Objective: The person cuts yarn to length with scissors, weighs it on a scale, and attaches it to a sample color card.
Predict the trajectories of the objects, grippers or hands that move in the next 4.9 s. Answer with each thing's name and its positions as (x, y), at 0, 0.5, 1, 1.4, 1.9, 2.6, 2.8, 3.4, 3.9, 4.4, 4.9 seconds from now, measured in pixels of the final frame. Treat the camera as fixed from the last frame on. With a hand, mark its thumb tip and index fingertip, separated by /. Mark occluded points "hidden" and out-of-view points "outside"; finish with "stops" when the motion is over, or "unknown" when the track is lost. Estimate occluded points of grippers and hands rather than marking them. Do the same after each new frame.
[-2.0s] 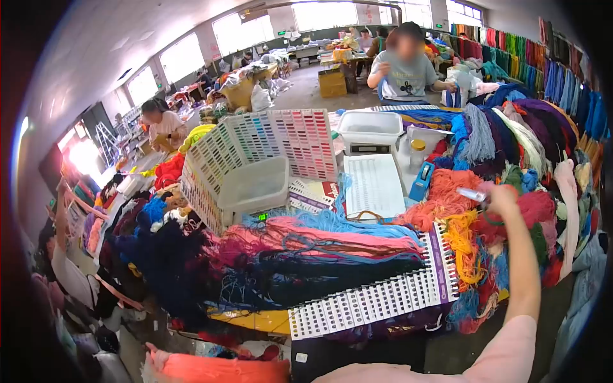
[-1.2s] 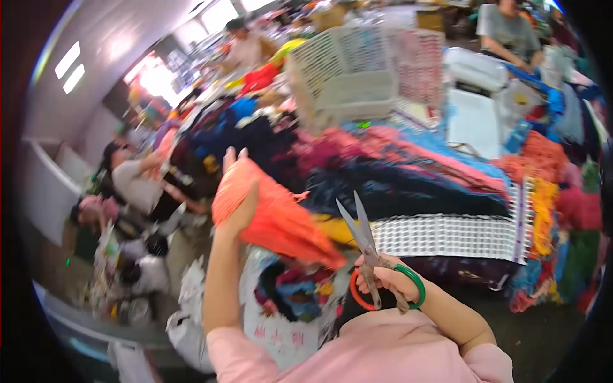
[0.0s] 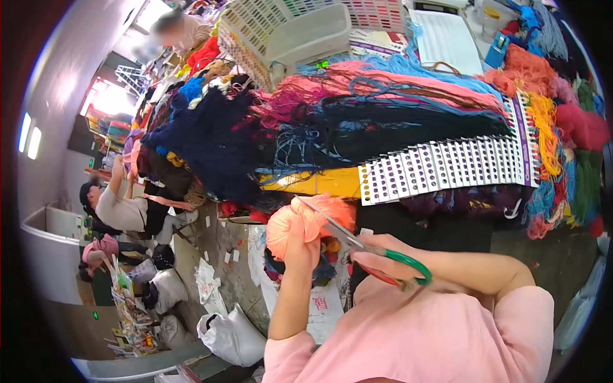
scissors with green and red handles: (362, 247) (353, 237) (350, 229) (377, 233) (332, 228) (375, 240) (379, 235) (451, 216) (437, 224) (422, 218) (383, 203)
large coral yarn skein: (305, 224) (319, 226) (309, 220) (292, 210) (300, 213) (324, 224) (340, 226) (390, 231) (388, 230) stops
left hand: (290, 214)/(311, 196) (311, 219)/(329, 198) (303, 213)/(311, 198) (252, 195)/(247, 163) (271, 210)/(283, 200) (326, 216)/(345, 195) (350, 221)/(365, 201) (449, 250)/(449, 242) (454, 256)/(450, 246) (455, 257)/(450, 247) (464, 250)/(458, 242)
right hand: (356, 256)/(355, 258) (347, 249)/(349, 255) (348, 237)/(355, 255) (384, 235)/(368, 250) (338, 221)/(317, 246) (377, 246)/(380, 261) (373, 234)/(370, 249) (461, 234)/(451, 227) (425, 231)/(448, 230) (410, 227)/(435, 226) (377, 225)/(393, 209)

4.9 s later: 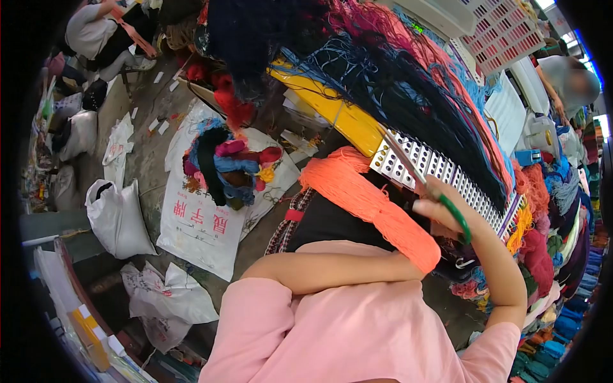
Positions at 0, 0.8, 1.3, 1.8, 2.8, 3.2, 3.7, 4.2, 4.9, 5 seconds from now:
scissors with green and red handles: (427, 190) (523, 292) (440, 252) (437, 249) (417, 233) (401, 226) (397, 219) (403, 187) (524, 212) hidden
large coral yarn skein: (369, 204) (403, 215) (395, 206) (384, 195) (382, 234) (377, 229) (375, 230) (390, 237) (342, 166) (326, 162)
left hand: (436, 272)/(430, 261) (293, 142)/(339, 123) unknown
right hand: (415, 207)/(423, 200) (502, 294)/(517, 280) (446, 276)/(429, 253) (438, 275)/(428, 251) (417, 240)/(411, 236) (396, 232)/(397, 234) (392, 223)/(391, 227) (394, 203)/(394, 194) (523, 216)/(525, 214) (521, 208)/(529, 197)

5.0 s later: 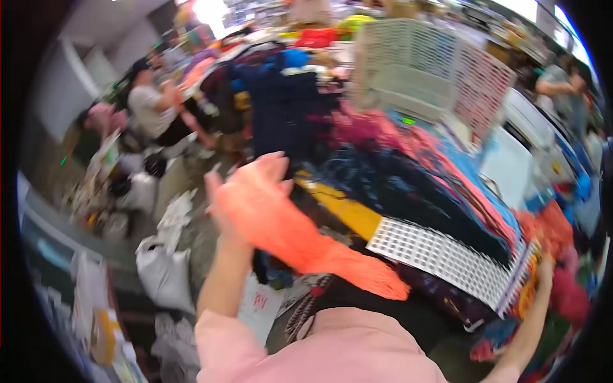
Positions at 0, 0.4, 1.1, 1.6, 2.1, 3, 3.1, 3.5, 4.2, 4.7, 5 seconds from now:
large coral yarn skein: (287, 230) (304, 232) (280, 202) (217, 162) (198, 146) (144, 135) (147, 141) (200, 205) (230, 208) (344, 194) (342, 196)
left hand: (209, 174)/(268, 155) (225, 169)/(297, 147) (284, 163)/(305, 163) (137, 97)/(174, 80) (125, 9)/(135, 6) unknown
right hand: (536, 253)/(543, 238) (350, 248)/(346, 236) (322, 311)/(337, 310) (402, 297)/(425, 302) (303, 270)/(295, 262) (337, 210)/(333, 201) (315, 207)/(309, 191) (346, 263)/(349, 254) (355, 202)/(355, 185) (401, 146)/(407, 137) (379, 134)/(389, 126)

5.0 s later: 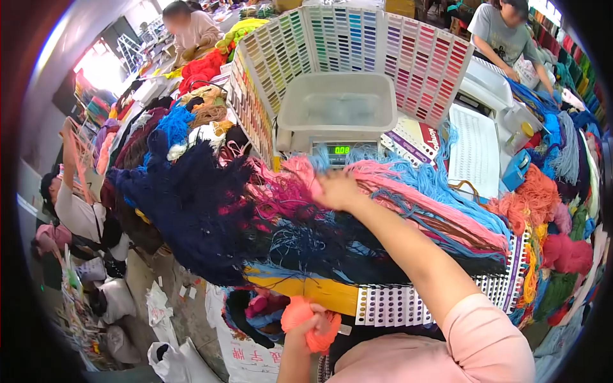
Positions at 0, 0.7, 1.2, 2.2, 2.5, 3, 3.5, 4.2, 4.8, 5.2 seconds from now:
large coral yarn skein: (309, 323) (308, 304) (307, 217) (301, 224) (289, 241) (264, 310) (332, 282) (340, 284) (332, 290) (330, 281)
left hand: (317, 318)/(322, 309) (323, 298)/(327, 285) (326, 169)/(317, 158) (328, 184)/(325, 179) (284, 205)/(283, 194) (245, 295)/(260, 287) (352, 259)/(361, 242) (352, 263)/(371, 248) (338, 280)/(353, 262) (334, 270)/(348, 258)
right hand: (315, 194)/(323, 173) (346, 198)/(344, 186) (378, 167)/(384, 152) (408, 139)/(407, 147) (402, 125)/(398, 129) (402, 131)/(397, 135) (365, 266)/(357, 266) (372, 264)/(366, 267) (391, 161)/(394, 157) (381, 164)/(395, 172)

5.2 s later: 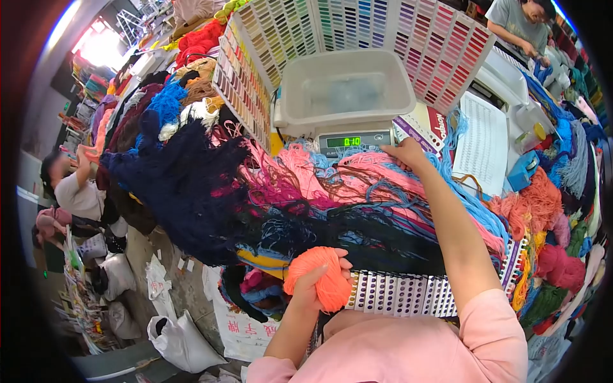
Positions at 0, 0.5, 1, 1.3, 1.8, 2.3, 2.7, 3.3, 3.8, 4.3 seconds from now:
large coral yarn skein: (319, 276) (322, 269) (320, 264) (332, 269) (341, 281) (284, 291) (261, 309) (259, 303) (260, 307) (279, 286)
thin bunch of coral yarn strands: hidden hidden hidden hidden hidden (374, 281) (452, 217) (359, 72) (324, 73) (333, 104)
left hand: (324, 265)/(340, 251) (329, 258)/(346, 245) (326, 245)/(343, 229) (341, 252)/(361, 236) (364, 274)/(371, 248) (259, 268)/(260, 269) (209, 287)/(210, 285) (227, 310)/(229, 306) (255, 316)/(268, 301) (301, 276)/(309, 272)
right hand: (383, 149)/(398, 158) (381, 148)/(397, 158) (378, 196)/(381, 199) (365, 250)/(360, 254) (369, 263)/(366, 268) (414, 282)/(413, 283) (547, 141)/(543, 143) unknown

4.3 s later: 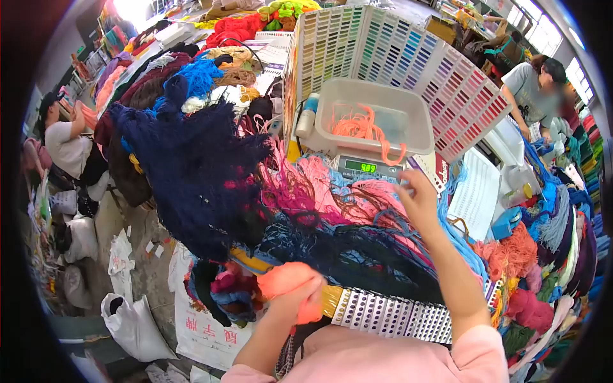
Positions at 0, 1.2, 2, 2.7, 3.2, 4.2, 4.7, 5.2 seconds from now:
large coral yarn skein: (292, 289) (316, 285) (318, 254) (282, 275) (214, 295) (281, 312) (280, 317) (270, 319)
thin bunch of coral yarn strands: (364, 129) (364, 129) (351, 169) (360, 141) (365, 142) (377, 122) (380, 122) (366, 174)
left hand: (318, 281)/(324, 279) (330, 269)/(347, 260) (360, 220)/(364, 210) (281, 250)/(284, 257) (185, 331)/(187, 329) (271, 311)/(278, 313) (272, 326)/(283, 302) (253, 333)/(260, 337)
right hand: (393, 191)/(396, 180) (391, 213)/(391, 210) (383, 230)/(367, 220) (420, 99)/(416, 101) (404, 68)/(400, 73) (406, 183)/(408, 166) (399, 174)/(399, 159) (341, 257)/(345, 255)

